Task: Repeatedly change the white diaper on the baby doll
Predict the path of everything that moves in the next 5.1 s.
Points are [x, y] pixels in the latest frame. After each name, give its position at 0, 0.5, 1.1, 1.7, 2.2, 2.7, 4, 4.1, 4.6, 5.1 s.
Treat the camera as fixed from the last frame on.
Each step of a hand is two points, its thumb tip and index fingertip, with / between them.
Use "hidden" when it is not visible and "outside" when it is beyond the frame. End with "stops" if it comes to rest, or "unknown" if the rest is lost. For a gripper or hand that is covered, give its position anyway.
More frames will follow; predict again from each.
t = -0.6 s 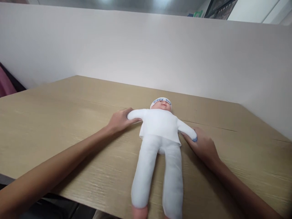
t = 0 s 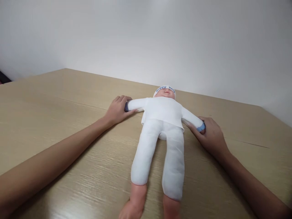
baby doll in white outfit: [163, 120] [163, 119] [166, 132] stops
right hand: [189, 123]/[193, 121] [193, 125]/[198, 115] outside outside outside unknown

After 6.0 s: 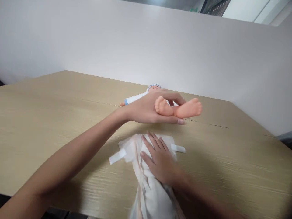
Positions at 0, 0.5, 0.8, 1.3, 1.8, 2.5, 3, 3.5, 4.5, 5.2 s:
baby doll in white outfit: [157, 102] [159, 94] [158, 98] [159, 109] [154, 115] [153, 113] [155, 120] stops
white diaper: [150, 173] [150, 166] [151, 160] [152, 149] [152, 149] [150, 144] [151, 135] [155, 111] [157, 131] [158, 130]
left hand: [184, 125]/[185, 115] [183, 108]/[185, 98] [185, 114]/[184, 105] [171, 146]/[174, 127] [127, 147]/[137, 141] [133, 149]/[138, 145] [141, 128]/[138, 129] [150, 96]/[145, 100] [173, 120]/[167, 116] [173, 130]/[169, 117]

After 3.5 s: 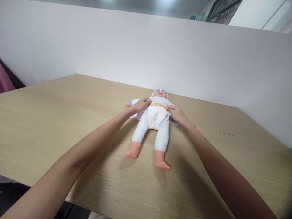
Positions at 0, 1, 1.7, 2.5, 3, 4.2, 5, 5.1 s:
white diaper: [157, 116] [159, 135] [160, 134] [158, 132] [149, 131] [155, 134] [155, 131] [155, 131]
left hand: [153, 101]/[148, 104] [175, 125]/[169, 121] [175, 135]/[171, 122] [152, 119]/[156, 115] [145, 118]/[140, 120] [151, 109]/[151, 114] [151, 147]/[150, 147] [151, 156]/[148, 158]

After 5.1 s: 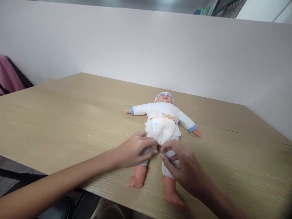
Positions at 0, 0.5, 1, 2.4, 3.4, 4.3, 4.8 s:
baby doll in white outfit: [162, 119] [162, 119] [162, 119] [162, 119] [162, 119] [189, 172] outside
white diaper: [162, 128] [163, 128] [163, 127] [162, 129] [162, 129] [202, 194] outside
left hand: [157, 150]/[154, 152] [159, 139]/[149, 139] [158, 137]/[152, 139] [155, 129]/[153, 132] [145, 128]/[146, 125] [147, 156]/[137, 142] unknown
right hand: [165, 150]/[164, 151] [162, 143]/[163, 142] [159, 145]/[162, 139] [166, 137]/[170, 144] [179, 151]/[182, 134] [192, 140]/[186, 127] outside

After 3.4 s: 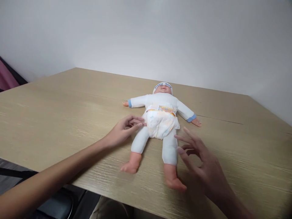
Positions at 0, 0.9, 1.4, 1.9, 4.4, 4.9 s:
baby doll in white outfit: [161, 112] [189, 168] outside outside outside outside
white diaper: [161, 123] [206, 195] hidden hidden hidden hidden
left hand: [143, 122]/[144, 120] [143, 152]/[133, 137] unknown
right hand: [179, 145]/[182, 127] [193, 133]/[186, 120] outside outside unknown

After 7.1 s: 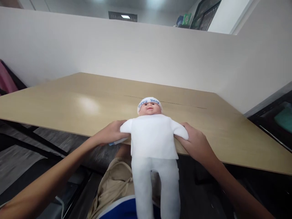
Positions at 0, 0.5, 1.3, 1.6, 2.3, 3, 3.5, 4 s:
baby doll in white outfit: [153, 152] [151, 137] [153, 102] [152, 97] stops
white diaper: [149, 158] [149, 158] [149, 158] [149, 158] [149, 158] [152, 172] [153, 182] [154, 171]
left hand: [132, 134]/[134, 128] [131, 125]/[128, 121] [141, 98]/[135, 96] [138, 96]/[134, 92] [128, 98]/[126, 93] [143, 163]/[142, 169] [154, 173]/[154, 171] [148, 201]/[149, 184]
right hand: [176, 133]/[178, 133] [175, 133]/[175, 131] [165, 102]/[168, 102] [165, 100]/[169, 99] [168, 105]/[173, 98] [164, 163]/[163, 163] unknown

